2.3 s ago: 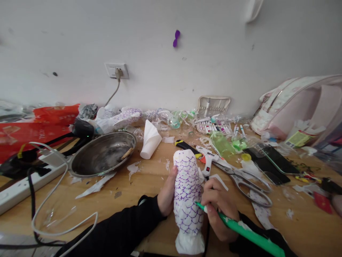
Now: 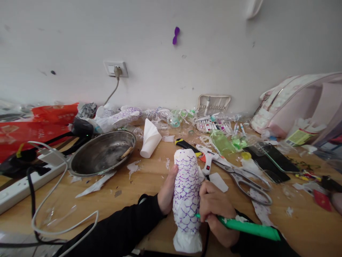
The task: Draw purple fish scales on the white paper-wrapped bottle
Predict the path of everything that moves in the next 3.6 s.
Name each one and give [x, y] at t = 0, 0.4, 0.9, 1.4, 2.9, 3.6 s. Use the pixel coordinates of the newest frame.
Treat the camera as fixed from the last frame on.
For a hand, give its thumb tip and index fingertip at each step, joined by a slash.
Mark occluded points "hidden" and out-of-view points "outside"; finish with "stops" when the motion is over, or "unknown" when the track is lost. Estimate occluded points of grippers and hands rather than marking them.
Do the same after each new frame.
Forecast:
green marker pen: [238, 226] [237, 223] [240, 219] [237, 219] [233, 223] [231, 229]
right hand: [201, 204]/[203, 226] [203, 200]/[204, 221] [203, 201]/[208, 223] [203, 199]/[208, 222] [205, 199]/[204, 218] [199, 208]/[202, 226]

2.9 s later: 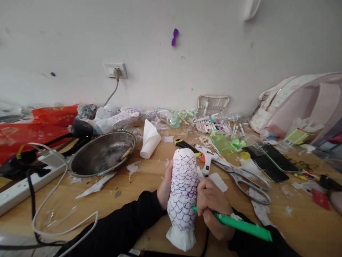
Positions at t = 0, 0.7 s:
right hand: [204, 199]/[204, 217] [199, 208]/[202, 226]

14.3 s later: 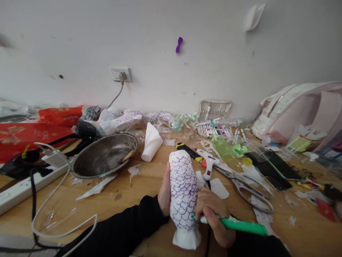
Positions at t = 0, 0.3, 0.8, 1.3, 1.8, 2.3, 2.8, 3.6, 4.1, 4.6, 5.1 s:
green marker pen: [230, 224] [231, 223] [232, 221] [232, 219] [232, 219] [232, 218] [230, 225] [224, 228] [231, 219] [224, 221] [228, 221]
left hand: [172, 164]/[193, 171] [172, 163]/[193, 169] [172, 164]/[193, 171] [172, 164]/[191, 169] [172, 164]/[191, 170] [172, 164]/[192, 169] [172, 163]/[192, 167] [172, 161]/[186, 161] stops
right hand: [205, 206]/[200, 224] [206, 204]/[201, 222] [207, 203]/[203, 221] [208, 203]/[203, 219] [209, 203]/[203, 220] [209, 201]/[203, 219] [207, 204]/[202, 223] [201, 203]/[195, 218] [205, 197]/[198, 213] [201, 198]/[198, 215] [202, 200]/[199, 212]

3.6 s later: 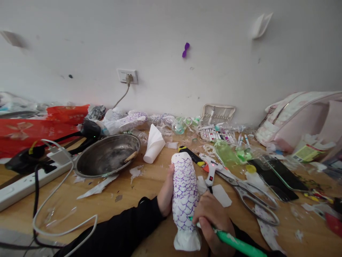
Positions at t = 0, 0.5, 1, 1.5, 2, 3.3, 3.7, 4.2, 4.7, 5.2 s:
green marker pen: [228, 238] [236, 229] [228, 230] [232, 231] [215, 242] [229, 243] [233, 235] [230, 241] [231, 243] [233, 238]
left hand: [174, 164]/[189, 165] [174, 164]/[189, 166] [174, 164]/[189, 166] [174, 165]/[187, 164] [175, 165]/[185, 164] stops
right hand: [204, 210]/[197, 226] [208, 204]/[201, 221] [204, 205]/[200, 222] [204, 207]/[201, 219] [200, 214]/[198, 226] [203, 210]/[203, 229] [203, 206]/[203, 226] [201, 213]/[200, 230] [199, 213]/[197, 231] [200, 212]/[202, 234]

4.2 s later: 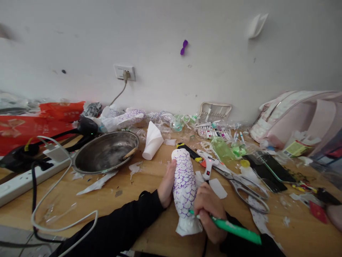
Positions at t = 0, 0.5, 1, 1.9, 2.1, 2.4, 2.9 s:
right hand: [199, 203]/[199, 217] [198, 203]/[196, 218] [198, 201]/[201, 221] [201, 203]/[200, 217] [201, 204]/[198, 218] [201, 206]/[198, 219] [196, 209]/[192, 222]

